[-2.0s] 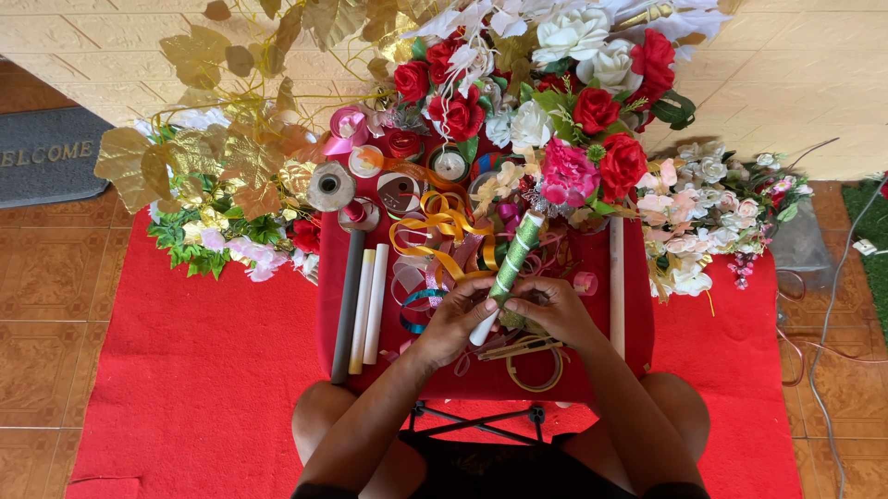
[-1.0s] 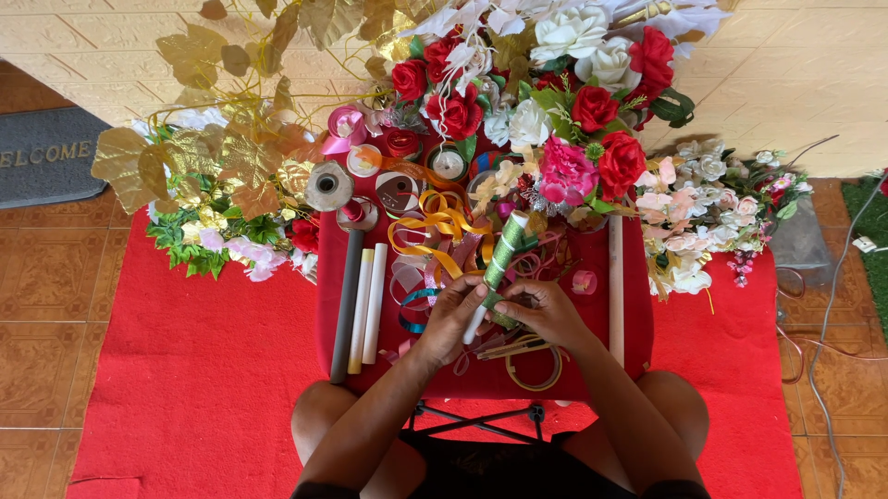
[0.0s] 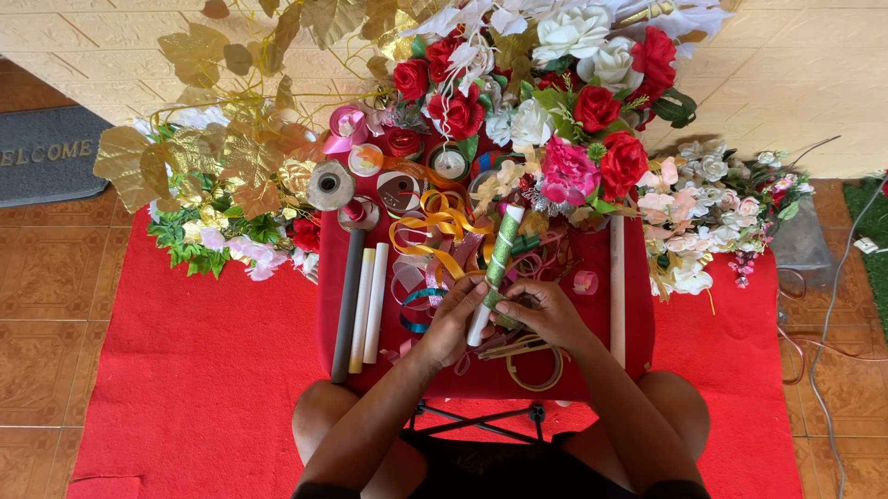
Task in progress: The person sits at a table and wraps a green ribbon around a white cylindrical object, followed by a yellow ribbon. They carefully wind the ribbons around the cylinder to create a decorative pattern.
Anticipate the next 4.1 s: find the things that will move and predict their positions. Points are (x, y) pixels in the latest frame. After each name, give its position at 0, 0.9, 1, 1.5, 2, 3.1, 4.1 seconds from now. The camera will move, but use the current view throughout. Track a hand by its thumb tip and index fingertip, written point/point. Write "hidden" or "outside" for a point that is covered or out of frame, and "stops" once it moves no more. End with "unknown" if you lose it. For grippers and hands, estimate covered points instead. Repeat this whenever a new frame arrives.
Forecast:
green ribbon: (498, 263) (497, 264) (497, 264) (502, 264) (505, 265) (494, 272) (483, 274)
left hand: (485, 284)/(495, 284) (484, 284)/(490, 284) (485, 284)/(492, 283) (484, 287)/(486, 282) (484, 289)/(477, 292) (500, 295)/(488, 271) (484, 282)/(492, 269)

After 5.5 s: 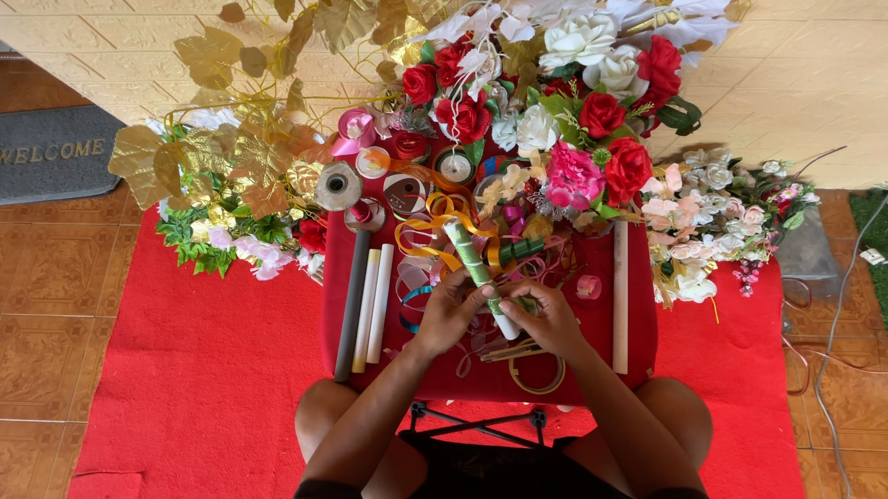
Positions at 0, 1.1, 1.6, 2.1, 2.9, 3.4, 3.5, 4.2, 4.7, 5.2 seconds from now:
white cylindrical tube: (483, 280) (478, 281) (472, 279) (472, 277) (472, 273) (471, 272) (472, 273) (463, 276) (461, 280) (458, 286)
green ribbon: (480, 276) (477, 278) (468, 275) (469, 274) (471, 272) (471, 272) (473, 275) (463, 276) (461, 280) (458, 286)
left hand: (490, 286)/(491, 273) (481, 291)/(486, 265) (490, 289)/(482, 266) (484, 288)/(479, 262) (479, 287)/(480, 263) (480, 287)/(485, 257) (483, 290)/(486, 258) (499, 294)/(480, 252) (491, 300)/(481, 253) (489, 304)/(486, 259)
right hand: (504, 305)/(506, 305) (511, 305)/(517, 302) (505, 305)/(512, 303) (509, 300)/(513, 300) (513, 294)/(518, 294) (510, 296)/(514, 293) (512, 294)/(515, 293) (507, 294)/(513, 293) (512, 294)/(519, 294) (514, 294)/(522, 290)

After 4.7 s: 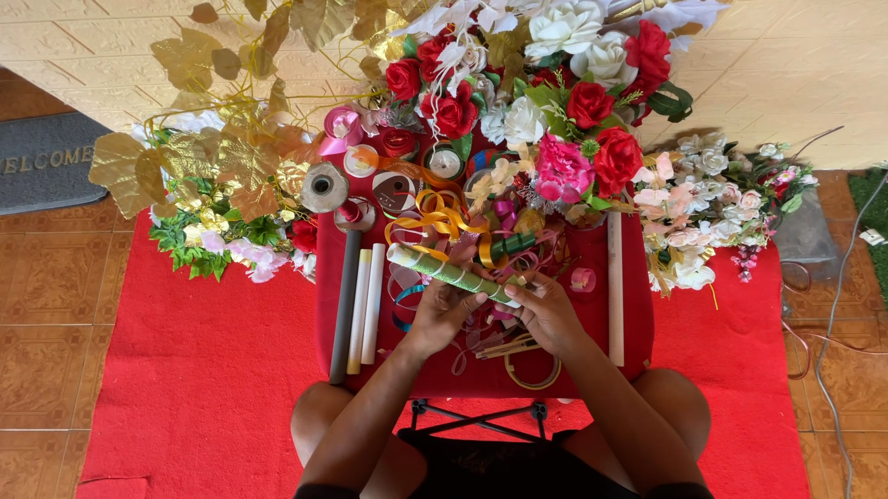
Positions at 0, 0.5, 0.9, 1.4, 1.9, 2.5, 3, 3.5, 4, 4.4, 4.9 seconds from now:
left hand: (485, 295)/(474, 248) (483, 299)/(479, 254) (482, 303)/(480, 259) (495, 299)/(484, 260) (493, 301)/(490, 278) (488, 304)/(489, 281) (488, 308)/(488, 286) (488, 305)/(488, 284) (489, 305)/(489, 284) (491, 305)/(490, 286) (481, 298)/(480, 278)

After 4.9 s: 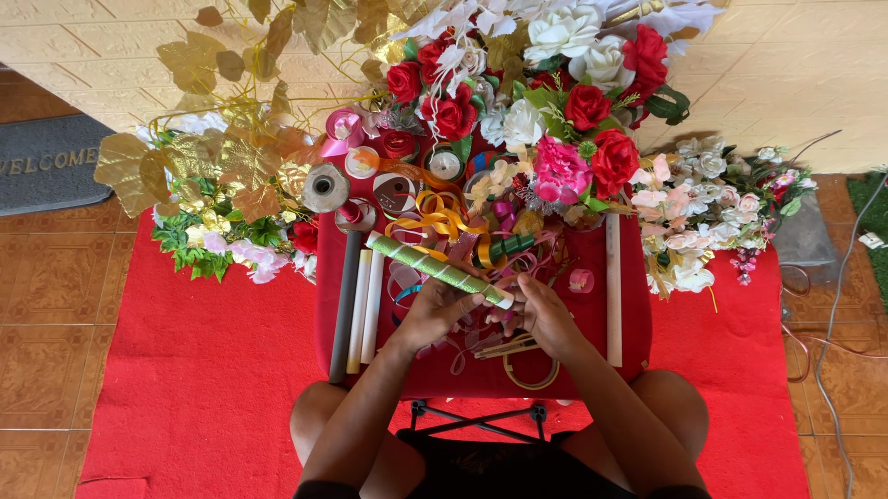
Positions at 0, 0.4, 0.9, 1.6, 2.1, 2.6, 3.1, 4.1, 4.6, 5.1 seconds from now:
white cylindrical tube: (440, 270) (437, 264) (464, 254) (512, 291) (510, 302) (498, 307) (502, 304) (458, 255) (439, 266) (406, 256)
green ribbon: (440, 270) (437, 264) (464, 254) (512, 291) (514, 298) (502, 304) (505, 302) (458, 255) (439, 266) (406, 256)
left hand: (481, 299)/(480, 279) (479, 298)/(479, 270) (479, 290)/(478, 259) (509, 321)/(513, 299) (500, 328)/(505, 302) (489, 330)/(495, 302) (490, 329)/(496, 298) (468, 275)/(473, 252) (443, 263)/(451, 239) (413, 243)/(419, 237)
right hand: (521, 279)/(498, 284) (507, 295)/(491, 293) (503, 302)/(497, 290) (516, 285)/(517, 248) (553, 262)/(541, 244) (546, 260)/(528, 257) (578, 257)/(543, 243) (494, 306)/(487, 282) (483, 313)/(463, 314) (543, 265)/(540, 251)

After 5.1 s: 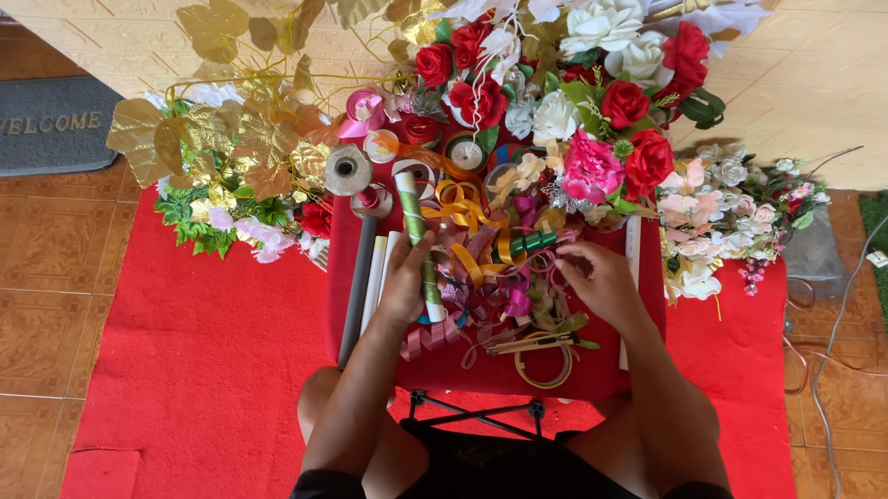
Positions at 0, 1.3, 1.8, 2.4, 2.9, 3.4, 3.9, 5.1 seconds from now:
white cylindrical tube: (420, 247) (411, 234) (416, 212) (403, 205) (444, 260) (511, 306) (490, 296) (504, 308)
green ribbon: (420, 247) (412, 228) (417, 207) (403, 202) (444, 262) (511, 306) (490, 296) (504, 308)
yellow satin ribbon: (466, 233) (466, 233) (466, 233) (466, 233) (480, 264) (503, 274) (546, 288) (545, 295)
left hand: (429, 234)/(435, 228) (431, 244)/(422, 237) (437, 231)/(425, 212) (416, 224)/(403, 203) (463, 263)/(454, 245) (517, 316)/(511, 299) (505, 287)/(511, 290) (513, 300)/(517, 282)
right hand: (559, 265)/(556, 250) (515, 283)/(509, 271) (520, 278)/(513, 268) (520, 279)/(512, 271) (511, 310)/(496, 290) (547, 268)/(547, 264) (558, 276)/(560, 249) (543, 273)/(542, 263)

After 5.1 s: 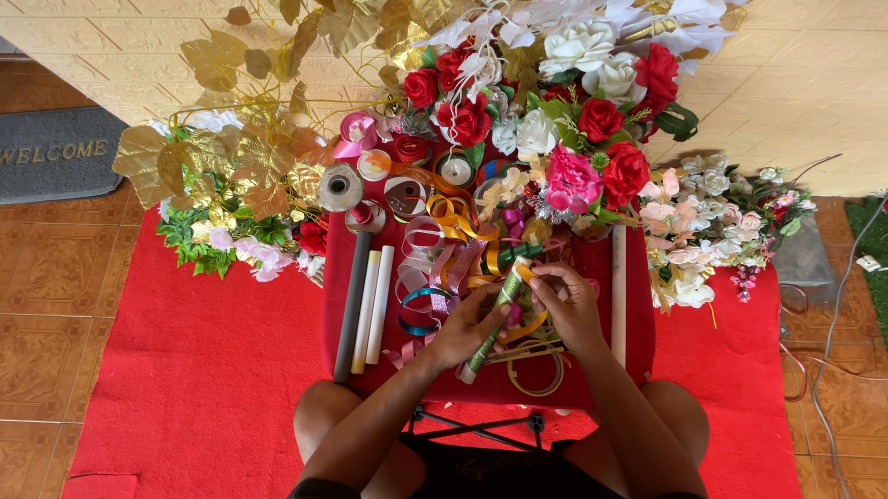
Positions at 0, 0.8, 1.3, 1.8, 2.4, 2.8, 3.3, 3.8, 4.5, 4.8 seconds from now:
white cylindrical tube: (497, 319) (496, 319) (495, 323) (490, 334) (481, 329) (480, 329) (479, 329) (473, 327) (466, 330) (466, 315)
green ribbon: (497, 319) (496, 319) (495, 323) (489, 339) (480, 332) (478, 333) (477, 333) (471, 331) (463, 335) (462, 318)
yellow satin ribbon: (527, 301) (522, 300) (520, 303) (508, 300) (505, 302) (502, 301) (502, 302) (504, 305) (495, 309) (492, 316)
left hand: (505, 310)/(509, 293) (507, 314)/(511, 294) (508, 317)/(506, 303) (505, 306)/(506, 312) (499, 296)/(503, 301) (495, 293)/(501, 299) (493, 291)/(498, 298) (493, 296)/(494, 303) (484, 287)/(488, 301) (484, 315)/(480, 316)
right hand: (534, 283)/(533, 274) (526, 286)/(536, 268) (519, 291)/(525, 263) (512, 305)/(519, 276) (507, 305)/(516, 279) (503, 307)/(513, 281) (510, 302)/(516, 281) (502, 315)/(511, 282) (507, 313)/(504, 297) (511, 309)/(503, 285)

